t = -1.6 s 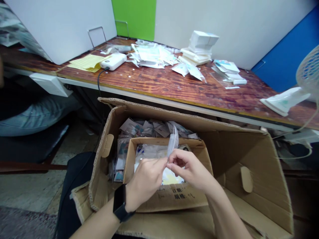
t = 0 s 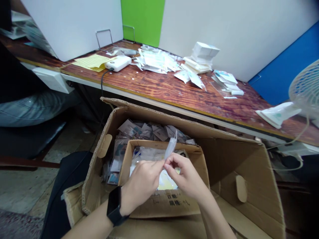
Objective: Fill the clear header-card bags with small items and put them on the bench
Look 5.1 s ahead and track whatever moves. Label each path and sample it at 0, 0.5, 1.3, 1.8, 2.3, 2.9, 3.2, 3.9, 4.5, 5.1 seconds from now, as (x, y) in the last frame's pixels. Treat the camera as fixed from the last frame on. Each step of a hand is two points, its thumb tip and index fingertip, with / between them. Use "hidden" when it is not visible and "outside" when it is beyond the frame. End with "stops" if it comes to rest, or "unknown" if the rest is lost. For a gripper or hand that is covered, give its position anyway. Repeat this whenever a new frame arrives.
clear header-card bag with white insert: (171, 146) (172, 145) (173, 149) (174, 149) (173, 150) (177, 146) (175, 144) (163, 137) (166, 138) (170, 142)
left hand: (160, 167)/(168, 169) (162, 163)/(171, 162) (164, 168)/(169, 174) (163, 167)/(168, 172) (163, 170)/(168, 175) (166, 164)/(173, 164) (164, 160)/(171, 157) (146, 148)/(149, 146) (151, 149)/(154, 148) (155, 150)/(157, 150)
right hand: (167, 165)/(169, 171) (171, 160)/(170, 164) (166, 168)/(169, 171) (167, 166)/(166, 169) (167, 171)/(170, 175) (172, 162)/(174, 168) (174, 159)/(175, 162) (192, 155)/(192, 158) (190, 153)/(185, 153) (186, 160)/(185, 165)

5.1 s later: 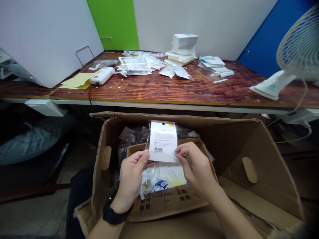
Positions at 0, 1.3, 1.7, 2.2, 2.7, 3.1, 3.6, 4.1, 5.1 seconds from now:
clear header-card bag with white insert: (163, 141) (160, 143) (159, 140) (163, 137) (162, 138) (162, 138) (161, 139) (157, 140) (160, 148)
left hand: (150, 152)/(153, 152) (148, 152)/(152, 151) (147, 153)/(151, 151) (147, 157)/(151, 155) (145, 156)/(150, 154) (145, 157)/(149, 158) (146, 157)/(150, 161) (149, 151)/(152, 142) (147, 153)/(154, 150)
right hand: (181, 155)/(180, 160) (183, 149)/(182, 145) (177, 157)/(178, 160) (181, 156)/(182, 163) (181, 156)/(183, 164) (181, 156)/(181, 163) (180, 152)/(183, 156) (173, 155)/(171, 146) (171, 158)/(162, 161)

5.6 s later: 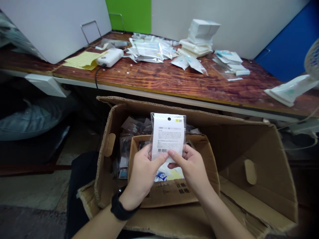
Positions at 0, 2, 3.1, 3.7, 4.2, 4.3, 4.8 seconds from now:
clear header-card bag with white insert: (196, 64) (192, 143) (161, 163) (161, 150) (165, 150) (166, 148) (177, 127)
white adhesive backing strip: hidden hidden (165, 127) (178, 130) (168, 136) (167, 137) (173, 148)
left hand: (169, 151)/(166, 143) (132, 139)/(144, 121) (153, 139)/(161, 135) (157, 141)/(150, 124) (157, 138)/(159, 139) (157, 139)/(160, 138) (159, 143)/(162, 143)
right hand: (171, 151)/(170, 149) (238, 75)/(224, 87) (177, 155)/(165, 145) (178, 146)/(173, 145) (179, 146)/(175, 147) (180, 145)/(175, 146) (190, 151)/(186, 150)

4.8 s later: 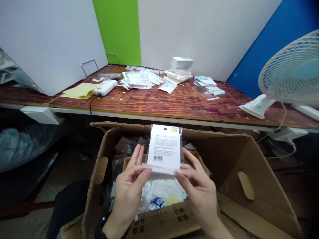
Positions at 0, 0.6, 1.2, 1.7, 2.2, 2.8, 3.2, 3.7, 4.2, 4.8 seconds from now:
clear header-card bag with white insert: (164, 149) (165, 145) (166, 148) (168, 145) (175, 154) (171, 153) (164, 146) (149, 141) (165, 149) (165, 151)
white adhesive backing strip: (162, 171) (164, 160) (165, 168) (161, 166) (172, 165) (183, 163) (191, 162) (168, 178) hidden hidden
left hand: (149, 167)/(152, 167) (151, 161)/(147, 155) (155, 165)/(157, 165) (156, 170)/(160, 170) (161, 179)/(170, 178) (162, 178)/(170, 179) (151, 169)/(154, 171) (138, 162)/(140, 165) (152, 168)/(155, 170) (154, 168)/(156, 169)
right hand: (178, 173)/(175, 172) (172, 164)/(172, 166) (180, 161)/(182, 164) (173, 171)/(166, 164) (166, 179)/(161, 181) (169, 178)/(169, 184) (208, 155)/(210, 158) (173, 175)/(168, 173) (182, 168)/(183, 175) (181, 166)/(182, 172)

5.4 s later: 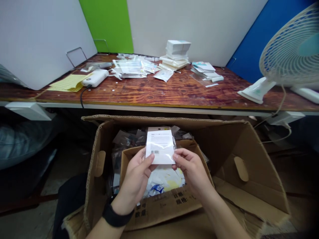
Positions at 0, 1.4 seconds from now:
left hand: (154, 153)/(156, 145) (158, 161)/(156, 148)
right hand: (173, 154)/(172, 156) (173, 159)/(173, 166)

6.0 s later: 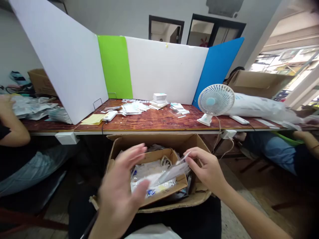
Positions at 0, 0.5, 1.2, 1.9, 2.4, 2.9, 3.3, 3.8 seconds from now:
clear header-card bag with white insert: (169, 174) (165, 187) (152, 183) (138, 171) (142, 172) (145, 175) (147, 168) (158, 169)
white adhesive backing strip: (185, 157) (168, 155) (157, 158) (161, 165) hidden hidden hidden hidden
left hand: (148, 184)/(141, 155) (163, 163)/(163, 159) (157, 163)/(161, 160) (137, 157)/(134, 156) (143, 158)/(143, 162) (147, 158)/(147, 161) (145, 158)/(146, 158) (157, 168)/(157, 155)
right hand: (186, 157)/(185, 161) (171, 160)/(165, 159) (161, 156)/(160, 159) (167, 160)/(165, 163) (160, 161)/(159, 159) (152, 166)/(150, 163) (153, 164)/(150, 159) (155, 159)/(152, 161)

